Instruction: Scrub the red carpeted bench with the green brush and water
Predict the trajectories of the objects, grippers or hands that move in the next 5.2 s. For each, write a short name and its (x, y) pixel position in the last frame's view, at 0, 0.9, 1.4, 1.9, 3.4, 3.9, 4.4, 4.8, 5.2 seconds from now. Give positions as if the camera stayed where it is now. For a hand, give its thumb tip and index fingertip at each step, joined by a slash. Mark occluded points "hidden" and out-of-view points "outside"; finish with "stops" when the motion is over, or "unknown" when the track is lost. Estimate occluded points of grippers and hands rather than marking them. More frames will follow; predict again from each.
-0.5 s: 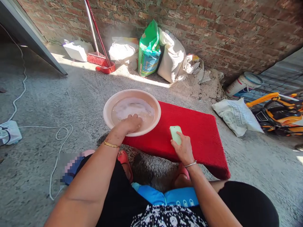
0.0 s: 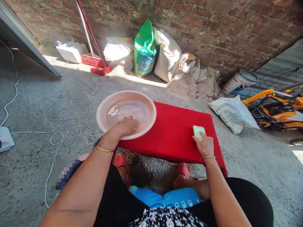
light green scrub brush: (199, 133) (189, 119) (179, 113) (157, 104) (176, 113) (177, 118) (162, 115) (160, 118) (162, 117)
right hand: (192, 135)/(198, 132) (184, 123)/(190, 119) (175, 117)/(180, 113) (155, 109)/(158, 105) (172, 116)/(176, 113) (173, 123)/(177, 118) (160, 118)/(162, 116) (159, 116)/(159, 116) (162, 112)/(163, 116)

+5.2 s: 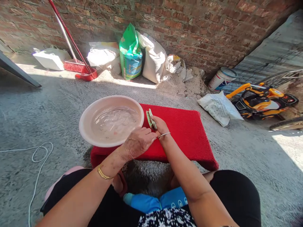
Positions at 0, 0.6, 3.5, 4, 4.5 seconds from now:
light green scrub brush: (151, 119) (152, 120) (187, 133) (191, 139) (187, 142)
left hand: (153, 137)/(153, 137) (167, 150)/(168, 152) unknown
right hand: (150, 115)/(151, 119) (151, 116)/(151, 118) (181, 137)/(187, 132) (185, 142)/(190, 137) (181, 146)/(186, 140)

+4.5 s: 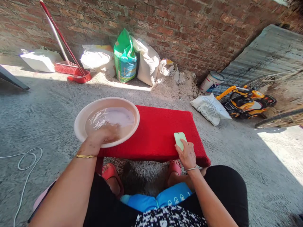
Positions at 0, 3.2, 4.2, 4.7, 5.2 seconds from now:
light green scrub brush: (180, 141) (188, 128) (170, 118) (162, 115) (152, 110)
right hand: (175, 144)/(179, 139) (181, 130)/(186, 127) (167, 121)/(171, 118) (160, 119)/(164, 115) (150, 114)/(153, 110)

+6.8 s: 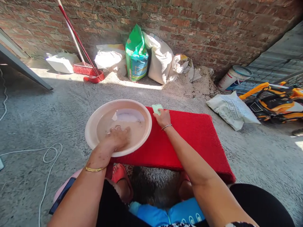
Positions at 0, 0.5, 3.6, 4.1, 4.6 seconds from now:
light green scrub brush: (158, 110) (197, 115) (184, 129) stops
right hand: (155, 113)/(159, 110) (190, 116)/(195, 114) (181, 132)/(185, 129) stops

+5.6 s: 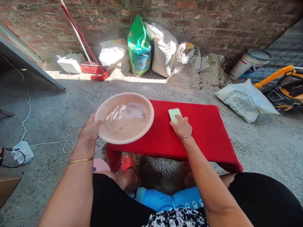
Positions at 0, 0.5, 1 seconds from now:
light green scrub brush: (175, 116) (175, 120) (167, 124)
left hand: (105, 122)/(103, 112) (106, 128)/(102, 114) (107, 120)/(95, 107)
right hand: (171, 122)/(175, 116) (173, 127)/(177, 120) (166, 131)/(169, 123)

